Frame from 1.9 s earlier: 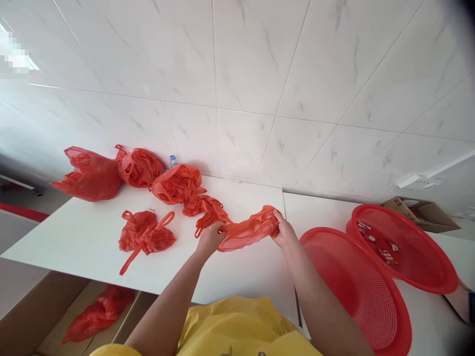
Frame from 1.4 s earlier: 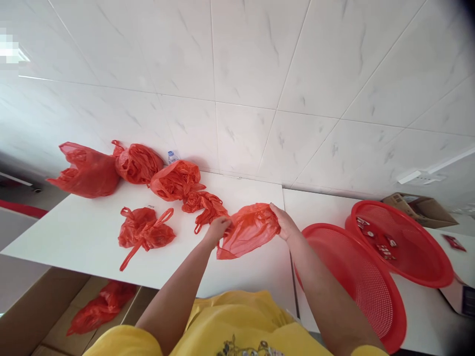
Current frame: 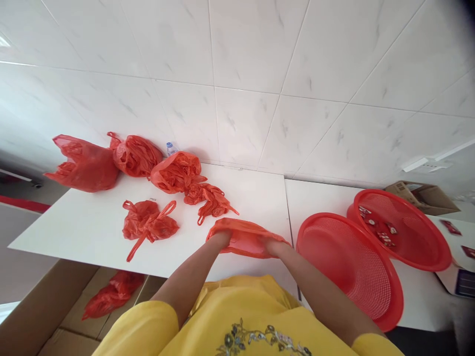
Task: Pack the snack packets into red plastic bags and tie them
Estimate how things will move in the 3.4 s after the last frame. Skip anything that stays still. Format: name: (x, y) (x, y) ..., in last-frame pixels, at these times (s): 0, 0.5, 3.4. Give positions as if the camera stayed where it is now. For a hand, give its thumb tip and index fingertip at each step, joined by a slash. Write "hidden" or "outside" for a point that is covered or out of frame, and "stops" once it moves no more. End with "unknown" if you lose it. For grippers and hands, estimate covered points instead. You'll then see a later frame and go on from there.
red plastic bag: (246, 238) (253, 231) (247, 224)
large red mesh basket: (350, 270) (350, 270) (320, 260)
right hand: (255, 233)/(260, 236) (266, 205)/(267, 212) (342, 232)/(343, 214)

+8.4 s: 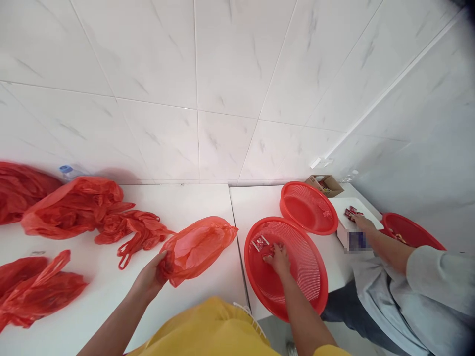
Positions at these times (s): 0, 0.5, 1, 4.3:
small red snack packets: (263, 246) (257, 248) (249, 251) (185, 251)
left hand: (169, 255)/(171, 252) (170, 253)/(174, 250) (171, 254)/(175, 252) (161, 264)/(162, 254)

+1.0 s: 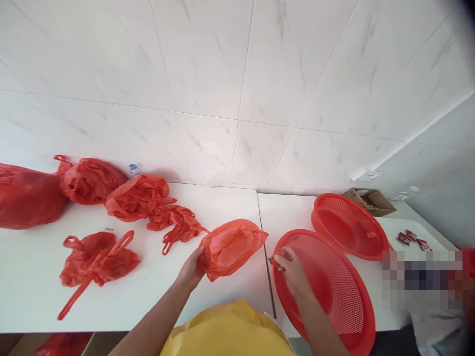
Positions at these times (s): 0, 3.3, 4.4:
red plastic bag: (232, 247) (225, 247) (222, 240)
small red snack packets: (279, 260) (218, 248) (219, 238)
left hand: (205, 249)/(208, 248) (198, 256)/(198, 248) (189, 231)/(195, 217)
right hand: (274, 255)/(277, 254) (264, 278)/(261, 266) (260, 237)/(261, 244)

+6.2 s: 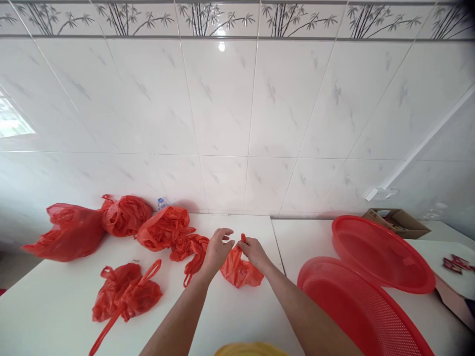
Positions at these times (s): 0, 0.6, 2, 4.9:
red plastic bag: (240, 269) (247, 272) (247, 268) (154, 314)
knotted red plastic bag: (126, 293) (126, 293) (126, 293) (117, 322)
left hand: (233, 241)/(234, 234) (235, 249)/(235, 250) (218, 273)/(217, 273) (132, 318)/(138, 312)
right hand: (239, 242)/(243, 251) (243, 244)/(240, 259) (265, 255)/(261, 253) unknown

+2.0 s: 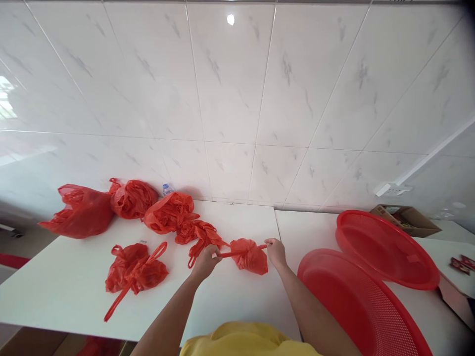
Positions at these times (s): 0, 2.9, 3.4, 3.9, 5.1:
red plastic bag: (249, 256) (160, 291) outside outside hidden
knotted red plastic bag: (136, 269) (112, 300) outside outside hidden
bunch of empty red plastic bags: (200, 236) (200, 236) (200, 236) (200, 236) (199, 253)
left hand: (221, 258)/(220, 258) (140, 294)/(145, 289) outside outside (196, 294)/(204, 280)

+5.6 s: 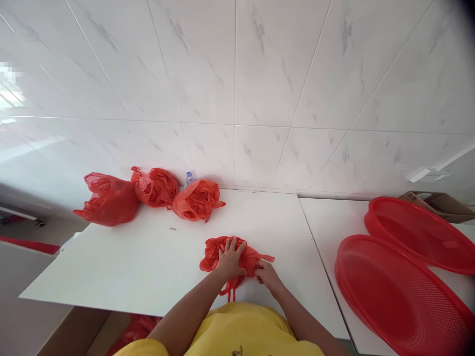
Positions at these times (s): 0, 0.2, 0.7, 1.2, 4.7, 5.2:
bunch of empty red plastic bags: (229, 259) (215, 251) (206, 235) stops
red plastic bag: (256, 261) (265, 258) (272, 257) (274, 245) hidden (282, 254)
left hand: (243, 270)/(243, 243) (225, 258)/(227, 239) (253, 245)/(253, 236) (245, 252)/(245, 252) unknown
right hand: (259, 272)/(260, 270) (288, 267)/(288, 269) (303, 269)/(300, 266) (317, 248)/(316, 246) unknown

